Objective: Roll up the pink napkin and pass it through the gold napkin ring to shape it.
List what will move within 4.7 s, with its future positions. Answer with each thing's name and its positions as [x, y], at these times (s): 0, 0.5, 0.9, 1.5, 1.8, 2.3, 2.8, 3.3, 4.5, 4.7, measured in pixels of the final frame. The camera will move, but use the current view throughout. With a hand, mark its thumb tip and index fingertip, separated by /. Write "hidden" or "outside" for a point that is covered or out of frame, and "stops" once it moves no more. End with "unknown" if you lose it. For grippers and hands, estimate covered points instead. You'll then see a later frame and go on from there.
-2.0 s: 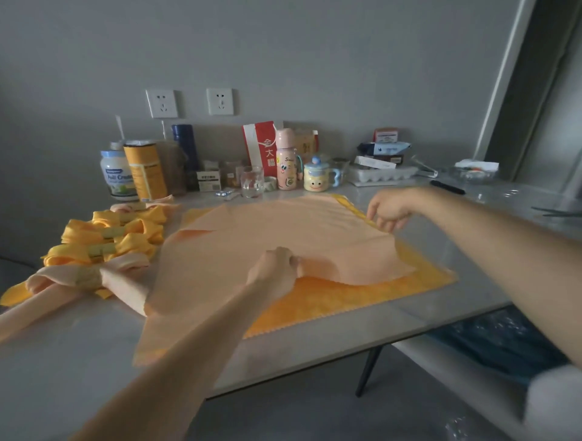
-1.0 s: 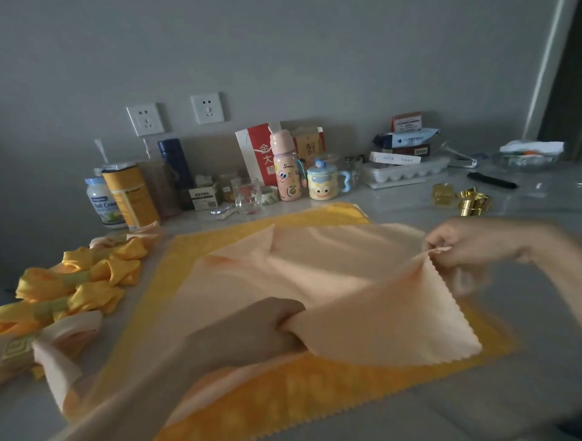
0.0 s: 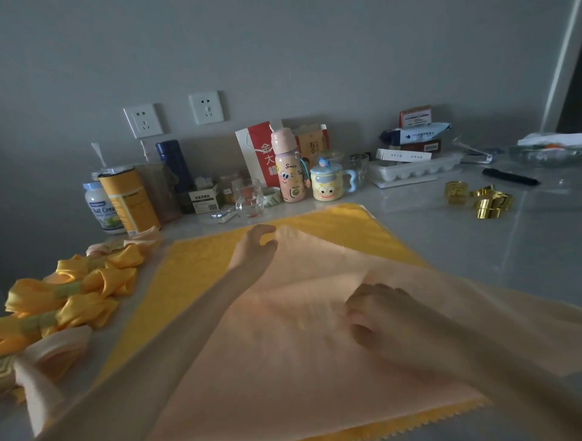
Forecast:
pink napkin: [314, 332] [312, 336] [321, 322] [339, 302] [338, 297] [330, 295] [340, 286] [347, 292] [315, 305] [323, 285]
left hand: [273, 237]/[274, 222] [291, 322]/[279, 291] [286, 295]/[274, 271] [316, 298]/[301, 265] [315, 316]/[301, 282] [311, 311]/[298, 279] [355, 349]/[340, 289] [364, 357]/[338, 288] [406, 295]/[391, 252] [358, 328]/[349, 283]
right hand: [345, 314]/[341, 316] [318, 295]/[321, 271] [379, 260]/[394, 248] [447, 241]/[457, 253] [449, 253]/[465, 262] [450, 242]/[456, 255] [357, 323]/[346, 300] [516, 302]/[531, 260] [453, 265]/[440, 238] [350, 314]/[340, 287]

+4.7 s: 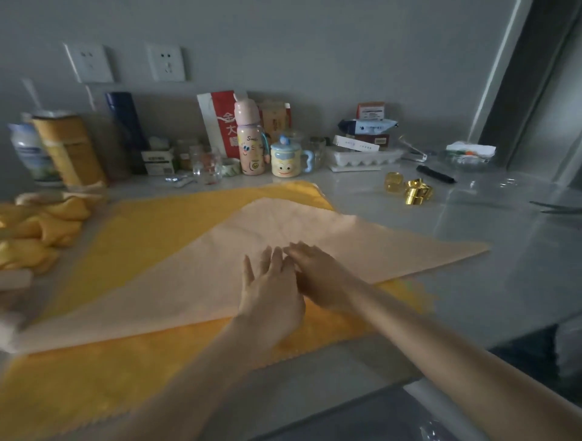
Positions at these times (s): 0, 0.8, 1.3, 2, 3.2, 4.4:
pink napkin: [268, 244] [242, 263] [270, 262] [272, 268] [273, 278] [274, 278]
left hand: [294, 278]/[291, 243] [157, 283]/[143, 250] [241, 219]/[227, 211] [252, 211]/[244, 209] [246, 215]/[262, 214] [256, 212]/[257, 208]
right hand: [289, 269]/[284, 247] [269, 264]/[275, 236] [305, 227]/[303, 215] [298, 211]/[309, 206] [300, 206]/[287, 203] [289, 209]/[282, 208]

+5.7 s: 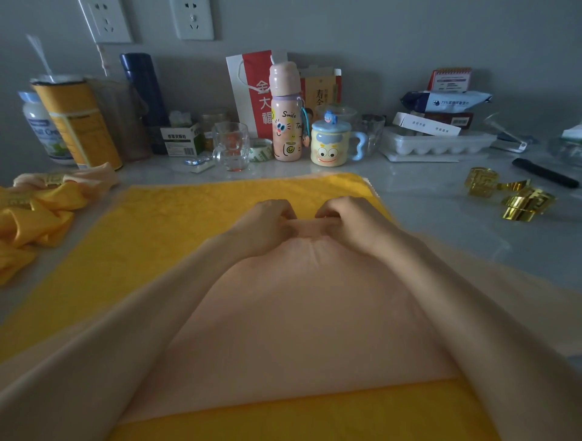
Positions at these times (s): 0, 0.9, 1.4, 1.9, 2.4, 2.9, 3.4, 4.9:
pink napkin: [305, 309] [304, 311] [316, 307] [317, 312] [312, 317] [320, 316] [320, 309] [302, 327]
left hand: [295, 225]/[295, 220] [296, 230]/[291, 211] [274, 242]/[283, 231] [293, 239]/[283, 237] [287, 251]/[283, 221] [286, 249]/[279, 221] [281, 247]/[289, 242] [294, 261]/[290, 231]
right hand: [326, 221]/[314, 216] [301, 230]/[303, 216] [349, 226]/[338, 220] [369, 231]/[349, 231] [318, 230]/[313, 228] [328, 242]/[338, 221] [371, 239]/[362, 226] [300, 266]/[294, 242]

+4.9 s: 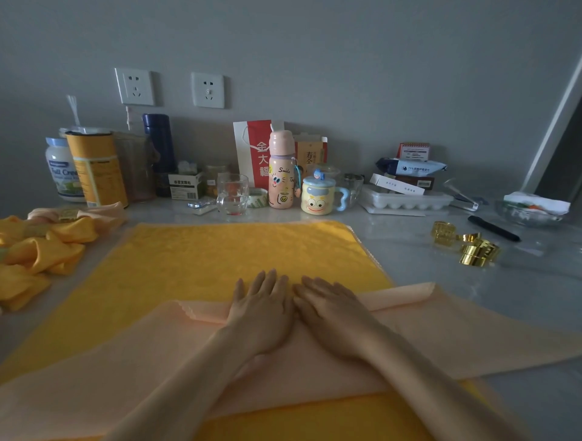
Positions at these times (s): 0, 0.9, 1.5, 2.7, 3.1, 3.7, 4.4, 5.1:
pink napkin: [296, 355] [296, 347] [308, 360] [319, 353] [311, 362] [327, 362] [353, 382] [357, 377]
left hand: [290, 293]/[286, 267] [282, 302]/[287, 287] [307, 311]/[294, 289] [297, 325]/[310, 307] [300, 300]/[287, 323] [308, 328]/[302, 306] [350, 352]/[345, 334] [347, 353]/[340, 325]
right hand: [296, 296]/[290, 276] [343, 298]/[335, 295] [322, 290]/[349, 309] [362, 309]/[345, 301] [376, 330]/[364, 326] [360, 332]/[346, 321] [382, 361]/[394, 383] [437, 344]/[429, 311]

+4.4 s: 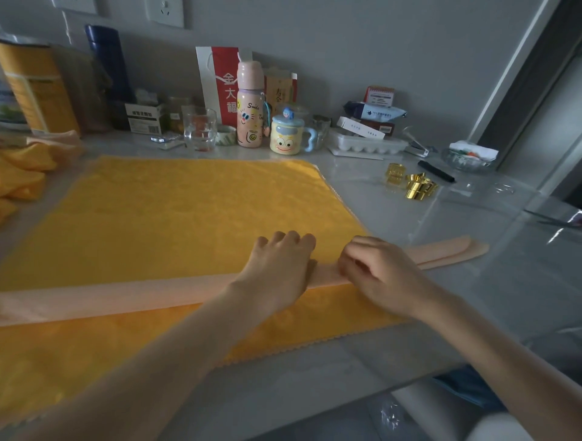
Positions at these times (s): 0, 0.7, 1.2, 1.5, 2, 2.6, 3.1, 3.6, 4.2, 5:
pink napkin: [314, 275] [317, 278] [321, 277] [320, 276] [335, 277] [276, 280] [303, 286] [276, 235] [288, 232] [304, 262]
left hand: [313, 255]/[309, 244] [310, 257]/[306, 240] [307, 265]/[333, 238] [312, 268]/[351, 256] [316, 267]/[348, 260] [336, 278]/[331, 279] [321, 277]/[328, 263] [236, 228]/[232, 224] [251, 195]/[255, 204] [298, 261]/[268, 252]
right hand: [337, 257]/[344, 274] [378, 251]/[376, 230] [454, 254]/[469, 239] [437, 233]/[436, 223] [407, 281]/[413, 280] [268, 313]/[288, 343] [311, 294]/[309, 279] [325, 240]/[331, 239] [309, 238]/[310, 257] [299, 286]/[310, 288]

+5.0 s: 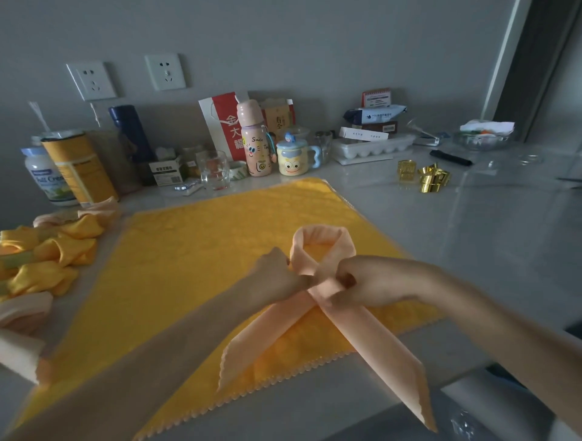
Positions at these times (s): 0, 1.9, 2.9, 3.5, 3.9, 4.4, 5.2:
pink napkin: [323, 277] [301, 232] [287, 231] [285, 231] [285, 229] [283, 222] [301, 235]
gold napkin ring: [430, 184] [420, 172] [363, 264] [367, 255] [347, 247] [334, 233] [304, 219]
left hand: [318, 278]/[289, 273] [301, 227]/[261, 203] [333, 262]/[336, 248] [336, 251]/[331, 251] [335, 245]/[337, 250] [338, 249]/[345, 223] [300, 231]/[311, 207]
right hand: [321, 302]/[332, 302] [419, 176]/[411, 172] [357, 259]/[346, 266] [371, 261]/[361, 256] [345, 251]/[345, 248] [333, 239]/[338, 246] [338, 209]/[325, 212]

